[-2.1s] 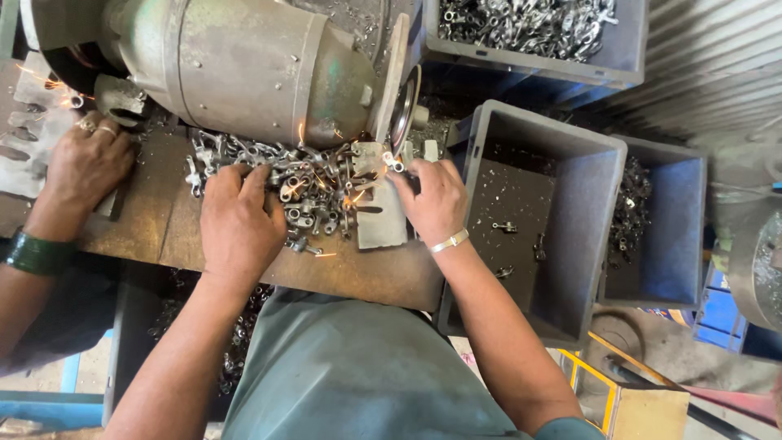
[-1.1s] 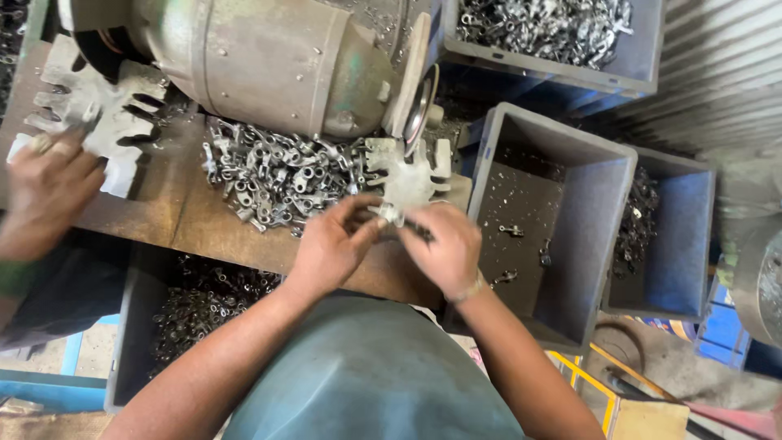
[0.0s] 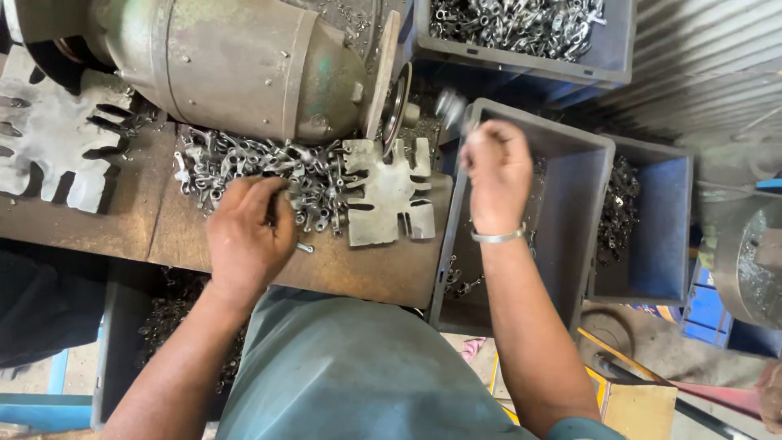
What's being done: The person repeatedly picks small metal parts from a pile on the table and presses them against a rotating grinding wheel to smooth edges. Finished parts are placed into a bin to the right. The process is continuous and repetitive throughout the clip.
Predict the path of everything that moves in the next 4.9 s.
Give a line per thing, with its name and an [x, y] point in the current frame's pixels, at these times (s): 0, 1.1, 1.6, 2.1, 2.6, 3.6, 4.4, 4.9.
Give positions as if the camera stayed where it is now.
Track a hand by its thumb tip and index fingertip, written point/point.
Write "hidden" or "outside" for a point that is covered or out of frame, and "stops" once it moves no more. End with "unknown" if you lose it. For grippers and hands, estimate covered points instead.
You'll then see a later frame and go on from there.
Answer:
small metal rocker arm: hidden [385, 160] [393, 195] hidden hidden hidden hidden hidden
small metal rocker arm: hidden hidden hidden [300, 224] [369, 233] [390, 166] hidden hidden
left hand: [284, 195]/[284, 185] [362, 272]/[359, 258] [324, 228]/[316, 201] [317, 218]/[315, 208] [358, 235]/[362, 227] [357, 272]/[357, 259] [303, 243]/[301, 225] [336, 234]/[345, 215]
right hand: [460, 136]/[468, 134] [378, 166]/[402, 164] [389, 206]/[410, 209] [480, 119]/[503, 110] [374, 243]/[387, 224] [379, 173]/[407, 168] [385, 232]/[388, 218] [368, 253]/[378, 224]

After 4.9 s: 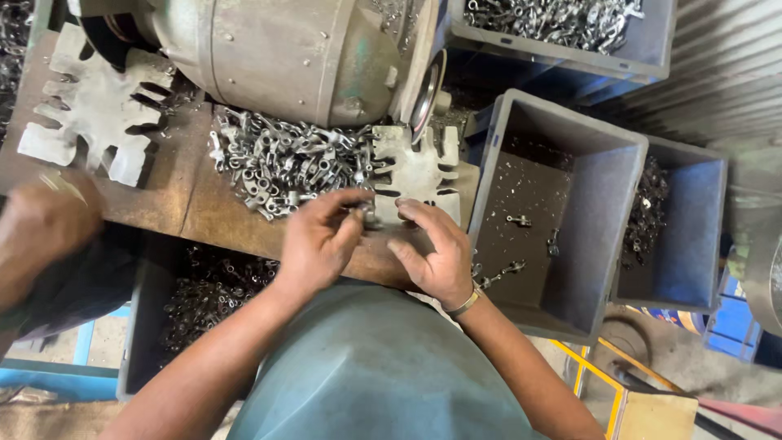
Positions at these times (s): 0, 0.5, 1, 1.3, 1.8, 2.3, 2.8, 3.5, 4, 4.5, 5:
small metal rocker arm: [367, 215] [415, 160] [418, 152] hidden hidden hidden hidden hidden hidden hidden hidden
small metal rocker arm: hidden hidden hidden hidden hidden [405, 230] [415, 159] [427, 167] hidden hidden hidden
small metal rocker arm: hidden hidden hidden hidden hidden hidden hidden hidden [369, 225] [417, 167] [413, 143]
left hand: [362, 219]/[371, 202] [412, 246]/[414, 224] [407, 276]/[410, 258] [325, 246]/[336, 226] [312, 257]/[323, 239] [395, 230]/[395, 200] [355, 232]/[355, 221] [270, 193]/[259, 174] [364, 235]/[367, 214] [363, 240]/[372, 224] [355, 262]/[364, 246]
right hand: [393, 239]/[405, 211] [402, 168]/[424, 156] [409, 159]/[435, 157] [467, 141]/[480, 139] [438, 205]/[441, 193] [400, 240]/[408, 220] [404, 173]/[425, 162] [419, 174]/[440, 172] [384, 253]/[394, 219] [401, 175]/[421, 166] [401, 151]/[427, 149]

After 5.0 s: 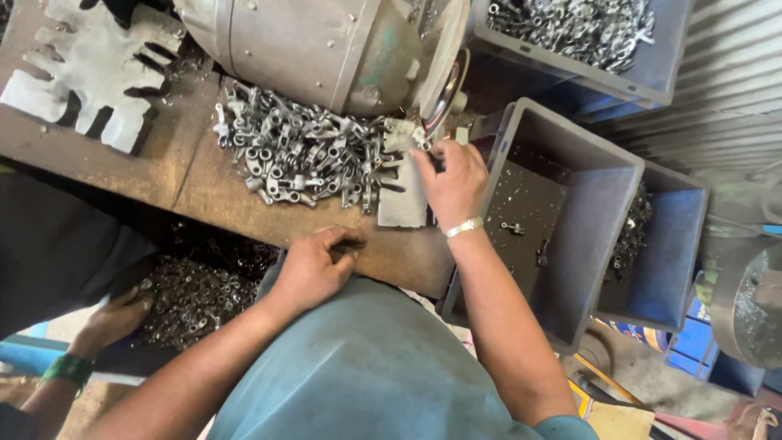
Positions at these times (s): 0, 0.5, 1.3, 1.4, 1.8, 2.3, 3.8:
small metal rocker arm: [422, 139] [389, 217] hidden hidden hidden hidden hidden
small metal rocker arm: hidden hidden hidden hidden [276, 213] [406, 189] hidden
left hand: [350, 253]/[360, 238] [369, 233]/[367, 200] [255, 193]/[257, 167] [255, 195]/[263, 174] [286, 223]/[283, 207] [379, 214]/[376, 203] [350, 186]/[362, 202]
right hand: [409, 146]/[435, 147] [395, 227]/[405, 227] [394, 250]/[401, 244] [391, 248]/[397, 243] [384, 245]/[394, 234] [406, 203]/[421, 190] [393, 245]/[405, 237]

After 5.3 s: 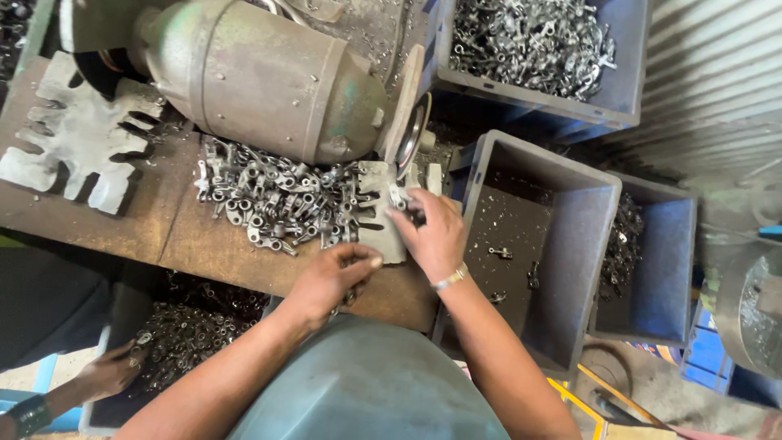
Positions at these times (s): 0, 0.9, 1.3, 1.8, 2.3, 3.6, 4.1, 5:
small metal rocker arm: [398, 198] [365, 266] hidden hidden hidden hidden hidden hidden
handful of small metal parts: [348, 297] [319, 275] [305, 265] [328, 250] [352, 235] [351, 261] [320, 275] hidden
left hand: [377, 264]/[379, 265] [361, 260]/[354, 253] [308, 231]/[318, 247] [286, 188]/[288, 181] [379, 240]/[382, 229] [376, 269]/[372, 248] [322, 242]/[331, 251] [364, 246]/[370, 231]
right hand: [391, 209]/[409, 191] [372, 280]/[375, 276] [384, 274]/[394, 264] [379, 285]/[387, 279] [381, 265]/[396, 238] [390, 265]/[398, 265] [389, 283]/[402, 272] [391, 250]/[383, 232]

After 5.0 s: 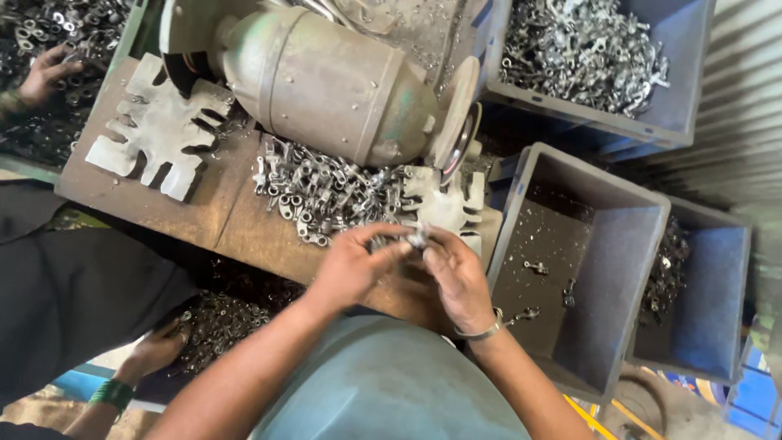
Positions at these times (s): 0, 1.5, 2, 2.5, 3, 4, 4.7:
small metal rocker arm: hidden hidden hidden hidden [438, 211] [441, 187] [417, 253]
handful of small metal parts: hidden [376, 265] [379, 271] [366, 291] [363, 287] [339, 291] [378, 247]
left hand: [403, 249]/[409, 235] [405, 272]/[406, 257] [392, 257]/[399, 251] [370, 256]/[380, 268] [361, 255]/[378, 259] [346, 286]/[349, 274] [407, 254]/[395, 240]
right hand: [429, 254]/[421, 236] [432, 245]/[447, 250] [414, 294]/[432, 287] [404, 232]/[396, 215] [433, 224]/[438, 202] [432, 194]/[456, 194] [428, 269]/[428, 265]

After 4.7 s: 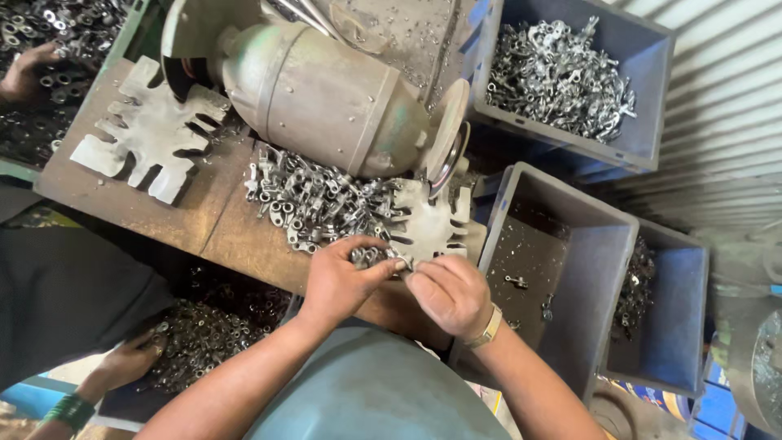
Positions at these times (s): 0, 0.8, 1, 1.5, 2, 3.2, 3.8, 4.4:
small metal rocker arm: hidden hidden [425, 246] [433, 202] [436, 209] hidden hidden hidden
handful of small metal parts: [367, 257] [361, 279] [359, 284] [353, 298] [360, 308] [429, 309] [522, 259] [515, 195]
left hand: [394, 264]/[383, 250] [394, 267]/[389, 272] [388, 287]/[384, 289] [379, 302]/[376, 304] [389, 303]/[380, 307] [444, 320]/[444, 297] [259, 149]/[235, 126] [258, 164]/[258, 151]
right hand: [416, 279]/[416, 275] [399, 284]/[402, 274] [425, 256]/[439, 253] [426, 211]/[443, 212] [432, 222]/[451, 220] [434, 288]/[417, 271] [564, 228]/[539, 229] [531, 186]/[535, 177]

